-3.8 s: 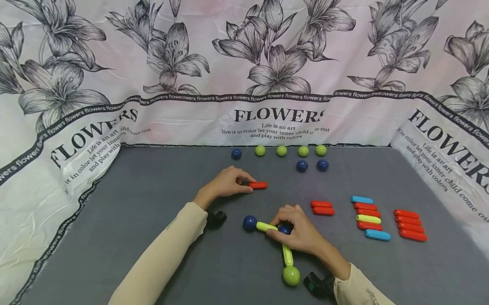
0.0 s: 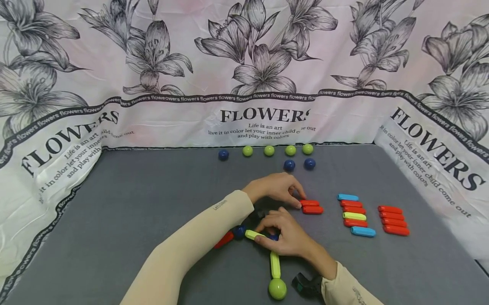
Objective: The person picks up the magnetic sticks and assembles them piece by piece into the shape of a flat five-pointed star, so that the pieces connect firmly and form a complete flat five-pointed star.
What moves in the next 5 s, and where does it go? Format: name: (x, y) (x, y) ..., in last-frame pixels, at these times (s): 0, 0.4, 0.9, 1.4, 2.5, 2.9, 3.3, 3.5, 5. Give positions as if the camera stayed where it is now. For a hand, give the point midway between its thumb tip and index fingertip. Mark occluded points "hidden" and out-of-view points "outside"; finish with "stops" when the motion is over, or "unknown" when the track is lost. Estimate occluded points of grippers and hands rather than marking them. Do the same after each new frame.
magnetic stick and ball assembly: (265, 249) (265, 249) (263, 251) (265, 251) (260, 225) (259, 213) (260, 215) (260, 218) (259, 220)
red magnetic stick: (224, 241) (223, 240) (222, 246) (222, 250) (231, 204) (234, 193) stops
red magnetic stick: (309, 203) (306, 202) (289, 194) (289, 193) (221, 184) (227, 212) (239, 237) (240, 238) (241, 242)
left hand: (306, 203) (301, 201) (288, 194) (292, 193) (227, 186) (234, 213) (245, 237) stops
right hand: (258, 236) (258, 236) (258, 237) (257, 238) (263, 213) (264, 203) stops

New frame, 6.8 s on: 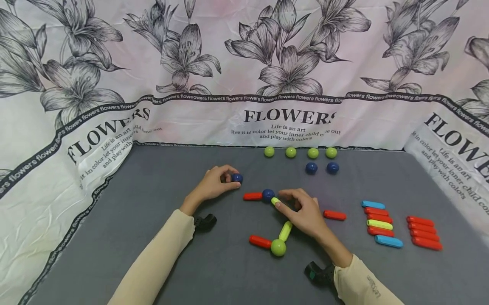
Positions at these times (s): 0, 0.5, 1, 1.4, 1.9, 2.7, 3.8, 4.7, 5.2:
magnetic stick and ball assembly: (279, 222) (278, 222) (284, 232) (284, 236) (283, 236) (275, 219) (253, 215) (242, 225) (242, 224)
red magnetic stick: (253, 197) (252, 196) (262, 201) (267, 202) (265, 204) (281, 190) (275, 206) (260, 228) (260, 226)
red magnetic stick: (260, 242) (260, 242) (261, 249) (259, 251) (258, 253) (250, 219) (242, 193) (244, 198) (243, 197)
dark blue magnetic ball: (237, 179) (235, 191) (235, 195) (235, 196) (247, 203) (269, 183) (276, 193) (264, 209) (264, 210)
left hand: (244, 179) (241, 191) (241, 195) (242, 197) (253, 203) (262, 223) (243, 194) (246, 199) (245, 198)
right hand: (281, 199) (269, 195) (274, 201) (269, 204) (268, 205) (283, 190) (269, 201) (261, 217) (271, 202)

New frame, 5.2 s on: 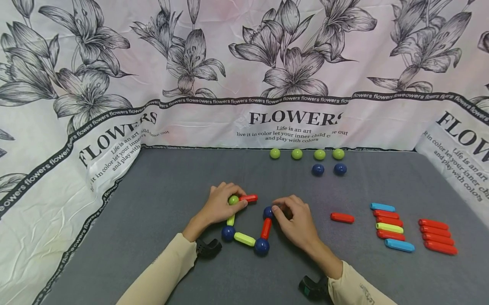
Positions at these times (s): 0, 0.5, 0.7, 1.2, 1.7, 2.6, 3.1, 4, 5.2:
dark blue magnetic ball: (318, 170) (318, 170) (318, 170) (318, 170) (301, 180) (283, 193) (271, 200) (269, 202) (260, 189)
right hand: (277, 205) (300, 186) (311, 178) (321, 166) (302, 179) (283, 193) (272, 200) (270, 202) (276, 193)

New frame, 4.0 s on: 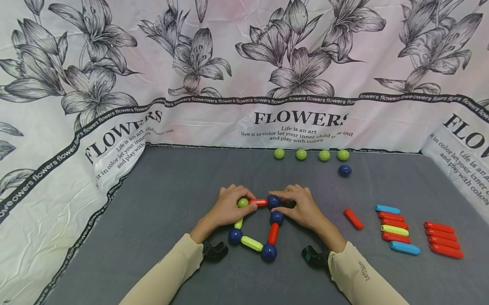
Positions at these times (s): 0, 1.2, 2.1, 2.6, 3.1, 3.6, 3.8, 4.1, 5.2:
red magnetic stick: (258, 202) (251, 194) (251, 194) (251, 194) (251, 194) (250, 196) (248, 199) (248, 199) (244, 200)
red magnetic stick: (354, 219) (354, 219) (354, 219) (353, 217) (310, 209) (299, 202) (295, 199) (284, 198) (266, 195)
dark blue magnetic ball: (274, 202) (264, 189) (264, 189) (264, 190) (264, 190) (262, 192) (260, 193) (259, 194) (253, 191)
left hand: (260, 204) (253, 195) (255, 194) (254, 194) (255, 195) (253, 196) (256, 197) (257, 200) (253, 191)
right hand: (274, 202) (280, 193) (338, 210) (343, 215) (305, 207) (296, 200) (296, 199) (284, 198) (273, 201)

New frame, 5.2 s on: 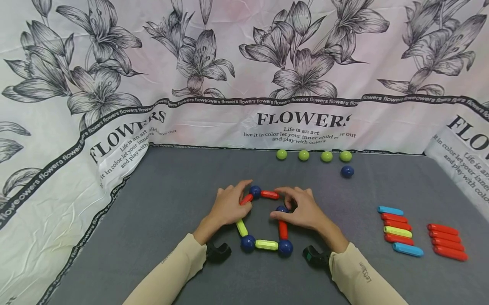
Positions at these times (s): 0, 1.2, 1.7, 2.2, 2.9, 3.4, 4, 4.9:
magnetic stick and ball assembly: (262, 223) (262, 231) (270, 212) (265, 214) (261, 216) stops
red magnetic stick: (283, 229) (286, 226) (293, 214) (274, 233) (260, 238) (258, 241) (259, 240) (263, 241)
red magnetic stick: (246, 200) (238, 225) (253, 195) (263, 191) (271, 197) stops
red magnetic stick: (270, 195) (266, 208) (277, 193) (283, 209) (280, 221) (278, 223) (279, 223) (283, 223)
dark blue magnetic ball: (281, 211) (282, 207) (295, 197) (288, 224) (278, 238) (276, 242) (277, 242) (281, 242)
dark blue magnetic ball: (255, 191) (249, 207) (265, 188) (277, 195) hidden hidden hidden hidden
left hand: (255, 191) (267, 210) (259, 189) (250, 190) (259, 193) (258, 193) (252, 190) (258, 195)
right hand: (276, 202) (276, 210) (288, 195) (290, 204) (283, 202) (281, 205) (282, 204) (285, 204)

